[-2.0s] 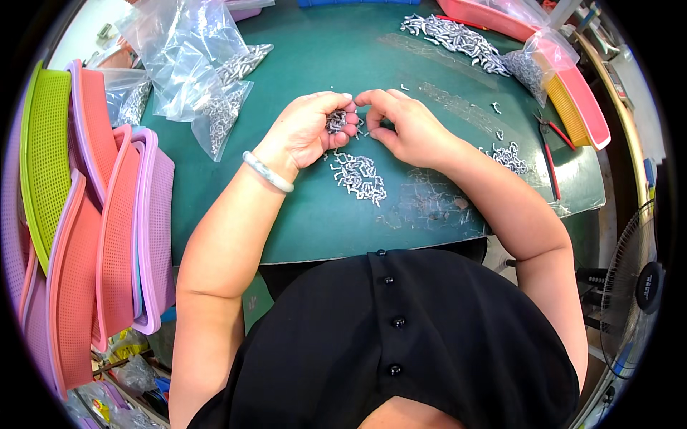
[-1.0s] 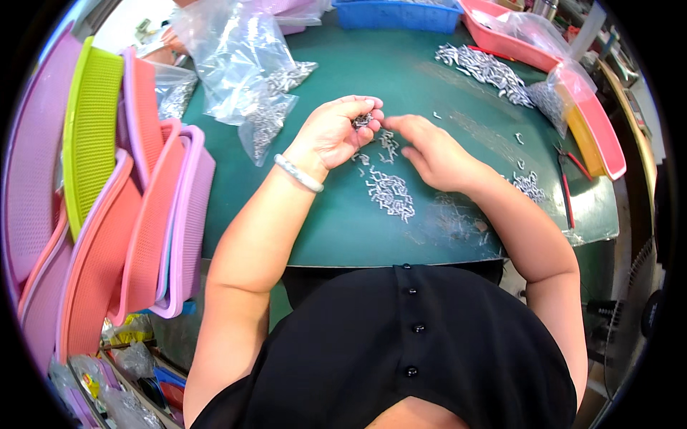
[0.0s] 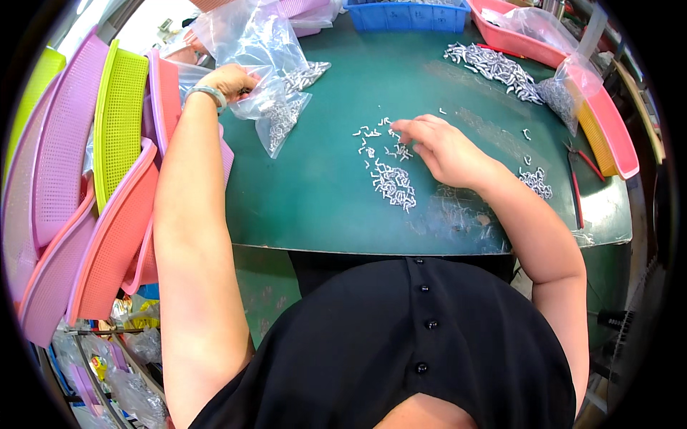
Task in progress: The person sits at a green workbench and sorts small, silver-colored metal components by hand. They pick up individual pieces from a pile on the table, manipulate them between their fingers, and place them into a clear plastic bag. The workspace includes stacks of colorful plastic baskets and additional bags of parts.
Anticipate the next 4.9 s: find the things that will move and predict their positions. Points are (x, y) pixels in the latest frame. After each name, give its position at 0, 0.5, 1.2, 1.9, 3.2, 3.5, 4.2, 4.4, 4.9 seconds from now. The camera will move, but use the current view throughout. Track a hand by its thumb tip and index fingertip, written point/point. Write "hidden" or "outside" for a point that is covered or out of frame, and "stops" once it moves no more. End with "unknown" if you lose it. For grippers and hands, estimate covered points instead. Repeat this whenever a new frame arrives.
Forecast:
pile of small silver metal pieces: (393, 184) (387, 186) (399, 152) (412, 151) stops
left hand: (259, 84)/(259, 82) (261, 76)/(258, 80) (391, 181)/(379, 169) (395, 150)/(394, 154) (397, 144)/(403, 146) (396, 145)/(409, 145) (400, 150)/(411, 147) (392, 146)/(405, 144) (395, 141)/(404, 144)
right hand: (421, 149)/(398, 130) (405, 193)/(385, 180) (425, 182)/(404, 167) (422, 183)/(399, 165) (438, 153)/(418, 129) (433, 150)/(415, 116) (433, 150)/(412, 118) (434, 154)/(413, 125) (428, 149)/(409, 125)

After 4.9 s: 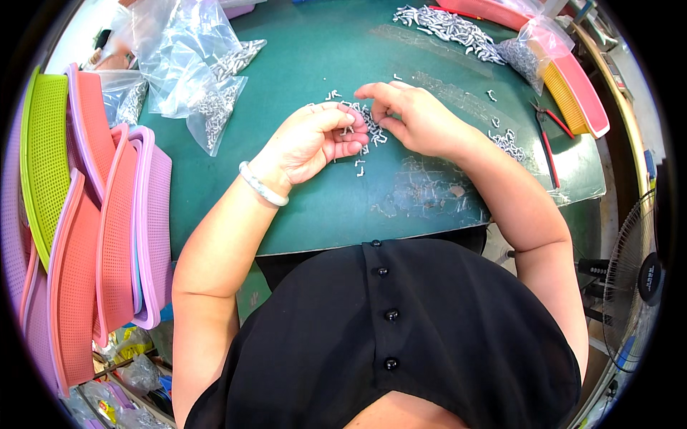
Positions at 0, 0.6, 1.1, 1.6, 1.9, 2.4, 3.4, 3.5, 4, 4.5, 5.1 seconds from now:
handful of small silver metal pieces: (347, 130) (344, 142) (345, 139) (345, 131) (344, 133) (353, 146) (350, 142) (350, 143) (339, 137) (333, 130) (334, 132)
left hand: (348, 116)/(359, 118) (360, 121)/(362, 128) (354, 114)/(362, 126) (351, 108)/(359, 120) (354, 110)/(360, 121) (367, 124)/(374, 132) (364, 121)/(370, 125) (364, 121)/(371, 126) (354, 112)/(368, 123) (349, 107)/(360, 116) (348, 107)/(357, 116)
right hand: (386, 120)/(362, 95) (379, 118)/(360, 82) (380, 117)/(360, 83) (388, 119)/(364, 94) (390, 121)/(367, 100) (379, 120)/(360, 91) (382, 120)/(361, 86) (382, 120)/(362, 86) (456, 103)/(436, 87) (430, 125)/(413, 108) (404, 142)/(382, 121)

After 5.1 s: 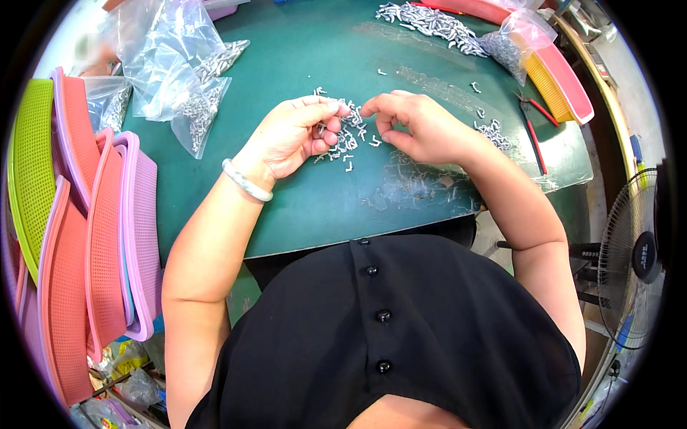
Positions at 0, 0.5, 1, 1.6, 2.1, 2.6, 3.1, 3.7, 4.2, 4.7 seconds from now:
handful of small silver metal pieces: (320, 129) (323, 134) (341, 149) (330, 146) (339, 153) (344, 154) (341, 145) (348, 149) (331, 129) (327, 133)
left hand: (334, 103)/(342, 112) (339, 110)/(349, 117) (358, 125)/(364, 135) (350, 120)/(355, 129) (356, 129)/(362, 138) (361, 132)/(366, 137) (350, 131)/(356, 130) (356, 128)/(366, 132) (332, 109)/(341, 112) (338, 111)/(344, 117)
right hand: (391, 136)/(368, 116) (384, 132)/(363, 103) (379, 128)/(360, 88) (386, 135)/(364, 111) (380, 137)/(357, 97) (382, 136)/(360, 94) (390, 129)/(367, 103) (382, 134)/(358, 96) (374, 127)/(352, 101) (371, 126)/(352, 99)

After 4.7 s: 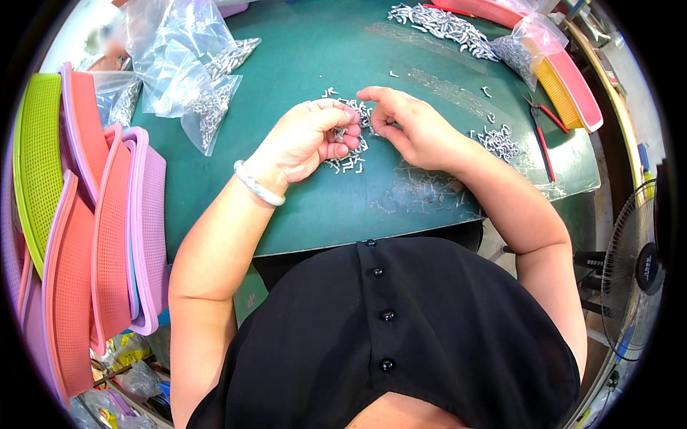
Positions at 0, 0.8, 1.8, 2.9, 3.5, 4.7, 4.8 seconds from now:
handful of small silver metal pieces: (338, 134) (345, 151) (347, 141) (347, 143) (351, 144) (339, 126) (339, 127)
left hand: (349, 112)/(356, 118) (366, 130)/(366, 135) (355, 123)/(362, 127) (360, 118)/(367, 128) (362, 123)/(367, 133) (337, 116)/(349, 110) (337, 117)/(349, 110)
right hand: (382, 128)/(364, 101) (384, 127)/(367, 93) (395, 129)/(367, 101) (378, 144)/(358, 109) (385, 129)/(368, 87) (389, 128)/(365, 104) (391, 128)/(367, 105)

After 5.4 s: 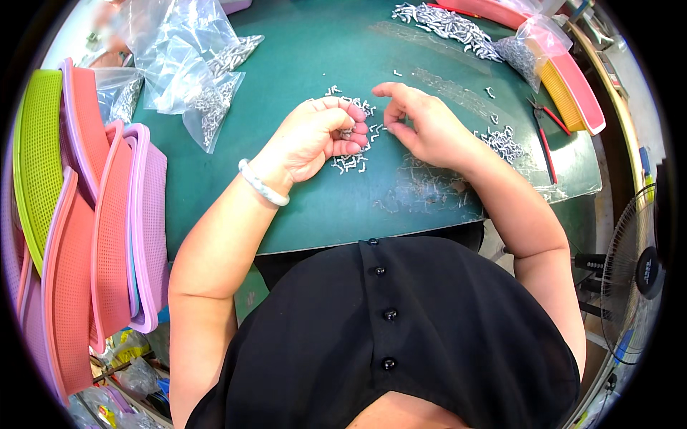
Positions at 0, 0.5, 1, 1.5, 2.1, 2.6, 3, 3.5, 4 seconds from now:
left hand: (350, 121)/(361, 117) (359, 113)/(375, 118) (353, 109)/(361, 117) (363, 121)/(371, 130) (345, 112)/(355, 115) (346, 112)/(357, 118) (363, 119)/(367, 131) (357, 116)/(365, 126) (366, 121)/(369, 131)
right hand: (394, 128)/(380, 96) (387, 119)/(371, 77) (388, 123)/(367, 89) (385, 122)/(368, 86) (413, 121)/(389, 103) (382, 120)/(361, 102) (378, 121)/(360, 95) (382, 131)/(361, 107) (384, 121)/(363, 92)

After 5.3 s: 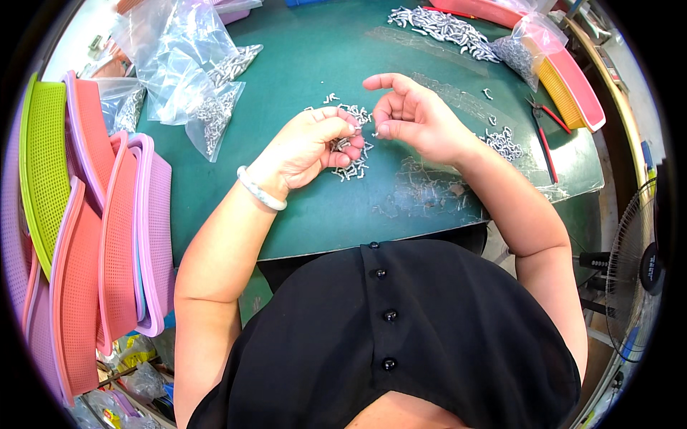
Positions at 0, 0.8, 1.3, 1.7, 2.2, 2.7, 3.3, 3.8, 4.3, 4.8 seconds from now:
left hand: (351, 127)/(355, 127) (360, 127)/(363, 133) (341, 120)/(347, 121) (355, 119)/(362, 131) (358, 122)/(365, 129) (345, 117)/(353, 122) (360, 129)/(363, 137) (357, 127)/(360, 133) (349, 128)/(359, 127) (363, 129)/(368, 133)
right hand: (381, 129)/(366, 90) (382, 140)/(359, 104) (378, 131)/(362, 97) (381, 127)/(364, 85) (375, 142)/(353, 111) (384, 129)/(363, 97) (383, 126)/(367, 87) (381, 146)/(353, 112) (382, 127)/(365, 92) (381, 118)/(367, 78)

